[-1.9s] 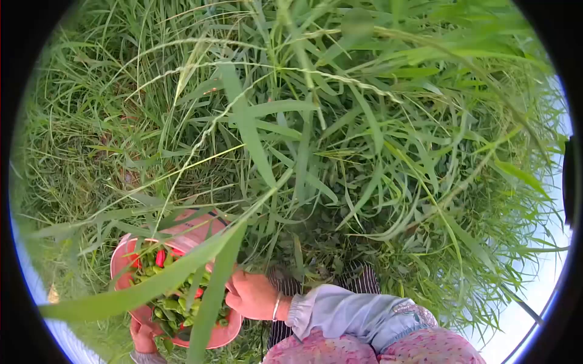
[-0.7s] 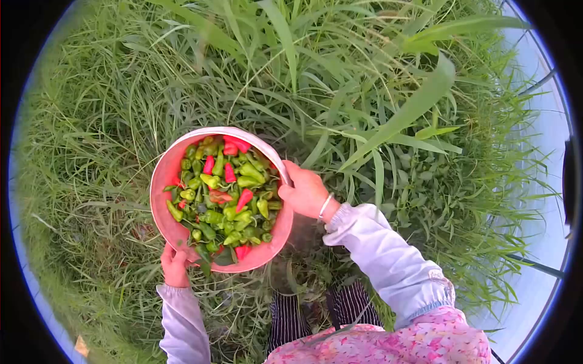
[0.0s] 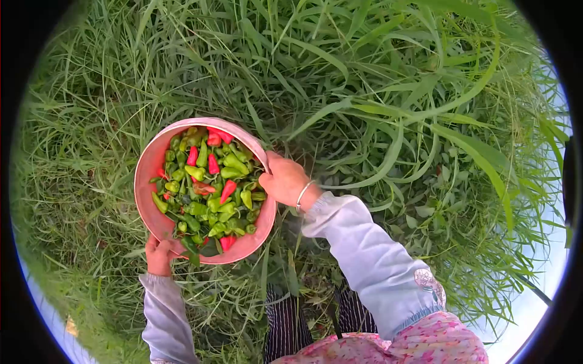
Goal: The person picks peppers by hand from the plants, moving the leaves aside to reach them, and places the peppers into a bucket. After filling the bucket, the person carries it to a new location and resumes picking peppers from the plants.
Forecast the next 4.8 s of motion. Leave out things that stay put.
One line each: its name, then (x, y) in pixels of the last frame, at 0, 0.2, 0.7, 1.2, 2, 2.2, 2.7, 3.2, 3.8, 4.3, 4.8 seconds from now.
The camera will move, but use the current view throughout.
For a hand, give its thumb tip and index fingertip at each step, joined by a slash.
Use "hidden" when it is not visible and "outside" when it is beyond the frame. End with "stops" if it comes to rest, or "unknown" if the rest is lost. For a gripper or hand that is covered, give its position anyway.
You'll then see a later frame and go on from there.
pink bucket of peppers: (205, 190) (207, 188) (200, 184) (211, 186) (215, 183) (213, 172) stops
left hand: (167, 244)/(168, 229) (169, 233)/(170, 222) (168, 226)/(167, 215) (173, 226)/(171, 211) (186, 236)/(179, 226) (201, 244)/(198, 233) (221, 274)/(224, 269) (207, 315)/(210, 324) (212, 314)/(217, 309) (212, 307)/(211, 298) (315, 278)/(320, 272)
right hand: (266, 173)/(270, 164) (256, 167)/(263, 157) (246, 166)/(254, 155) (264, 179)/(271, 164) (345, 237)/(343, 226) (382, 282)/(382, 270) (397, 303)/(392, 296) (395, 316)/(390, 311) (401, 320)/(395, 312) (397, 319)/(392, 313) (450, 237)/(443, 231)

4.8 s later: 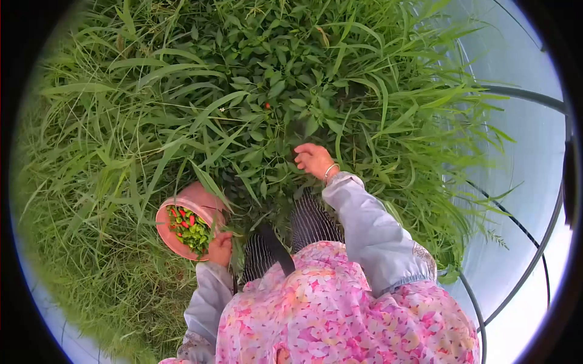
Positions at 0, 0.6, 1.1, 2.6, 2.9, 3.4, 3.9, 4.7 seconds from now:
left hand: (228, 242)/(232, 237) (265, 167)/(268, 160) (277, 116)/(278, 111) (252, 141)/(256, 118) (255, 133)/(256, 114) (261, 108)/(256, 98) (262, 105)/(256, 101) (256, 106)/(253, 100)
right hand: (301, 155)/(297, 152) (281, 162)/(280, 154) (280, 161)/(279, 158) (281, 115)/(281, 112) (283, 116)/(278, 118) (287, 114)/(289, 113) (279, 109)/(283, 110) (316, 92)/(313, 91)

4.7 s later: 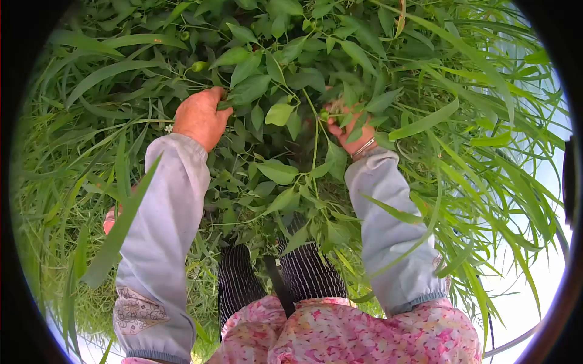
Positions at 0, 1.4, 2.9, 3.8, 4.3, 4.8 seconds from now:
handful of green peppers: hidden hidden (345, 134) (333, 147) (323, 153) (331, 152)
left hand: (227, 110)/(223, 95) (305, 130)/(308, 129) (284, 130)/(290, 126) (290, 188)/(289, 180) (320, 185)/(325, 173) (317, 181)/(318, 173)
right hand: (341, 102)/(333, 96) (349, 146)/(344, 139) (331, 120)/(319, 129) (316, 133)/(313, 140) (309, 143)/(308, 146) (319, 140)/(315, 147)

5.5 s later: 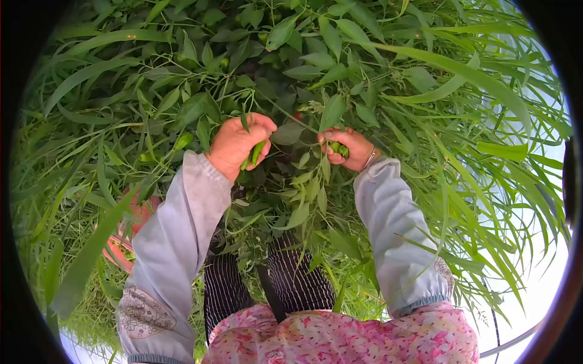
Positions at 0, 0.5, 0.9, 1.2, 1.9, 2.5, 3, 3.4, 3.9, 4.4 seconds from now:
handful of green peppers: (338, 148) (322, 154) (302, 171) (307, 173) (321, 178) (302, 122) (312, 122) (314, 141) (313, 175) (294, 166)
handful of green and red peppers: (254, 153) (270, 152) (268, 176) (267, 201) (205, 121) (204, 108) (204, 115) (205, 114) (207, 119) (215, 127)
left hand: (268, 132)/(271, 129) (289, 125)/(288, 109) (282, 161)/(278, 156) (279, 172)/(275, 176) (214, 89)/(223, 99) (212, 79)/(221, 88) (213, 85)/(222, 98) (214, 83)/(220, 89) (214, 88)/(222, 92) (226, 100)/(232, 102)
right hand: (326, 134)/(322, 140) (309, 140)/(303, 148) (289, 156)/(283, 155) (280, 157)/(277, 156) (313, 155)/(304, 154) (311, 96)/(301, 104) (322, 98)/(312, 104) (326, 121)/(316, 122) (317, 154)/(307, 144) (291, 146)/(289, 145)

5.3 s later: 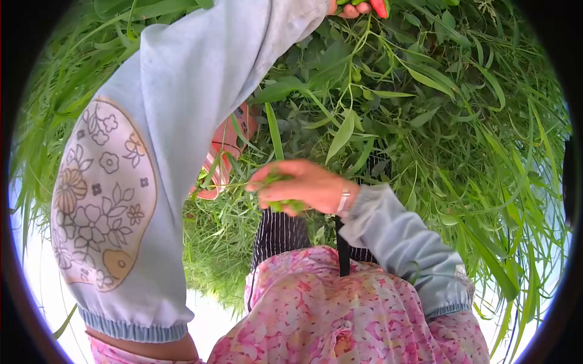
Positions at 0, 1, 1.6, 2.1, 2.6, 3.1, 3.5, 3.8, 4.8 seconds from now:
handful of green and red peppers: (369, 5) (357, 6) (363, 6) (423, 37) (448, 75) (437, 83) (408, 160) (190, 175) hidden
small bunch of green peppers: hidden hidden hidden (452, 106) (452, 106) (452, 106) hidden hidden (434, 92)
left hand: outside/(386, 5) outside outside/(374, 3) (438, 47)/(446, 47) (450, 86)/(444, 66) (446, 100)/(430, 99) (422, 174)/(410, 162) (184, 163)/(188, 157) (441, 108)/(436, 83)
right hand: (262, 190)/(254, 188) (446, 95)/(443, 90) (438, 68)/(444, 66) (461, 63)/(460, 75) (456, 71)/(462, 79) (435, 64)/(440, 74) (425, 65)/(424, 70) (442, 59)/(439, 66) (450, 60)/(444, 70)

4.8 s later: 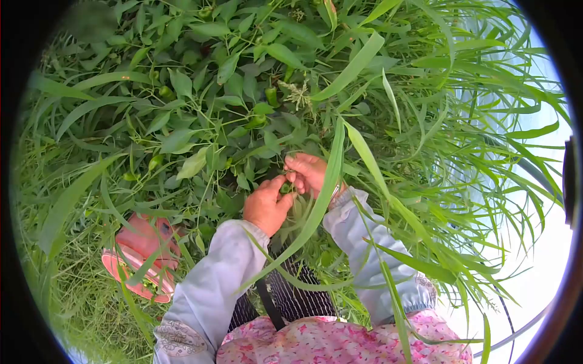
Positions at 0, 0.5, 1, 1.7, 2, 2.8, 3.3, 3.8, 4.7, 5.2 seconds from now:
small bunch of green peppers: (285, 188) (295, 195) hidden hidden hidden hidden (283, 168) (304, 116) hidden hidden
left hand: (294, 199)/(287, 179) (302, 203)/(293, 189) (316, 174)/(307, 159) (289, 111)/(284, 106) (291, 112)/(284, 105) (265, 129)/(268, 119) (256, 170)/(267, 153) (301, 125)/(299, 110) (260, 193)/(270, 186) (265, 198)/(268, 194)
right hand: (289, 158)/(288, 168) (285, 157)/(283, 168) (285, 161)/(289, 166) (283, 174)/(284, 163) (285, 170)/(288, 162) (281, 171)/(282, 168) (290, 169)/(289, 165) (281, 175)/(279, 164) (322, 187)/(319, 180) (286, 152)/(281, 144)

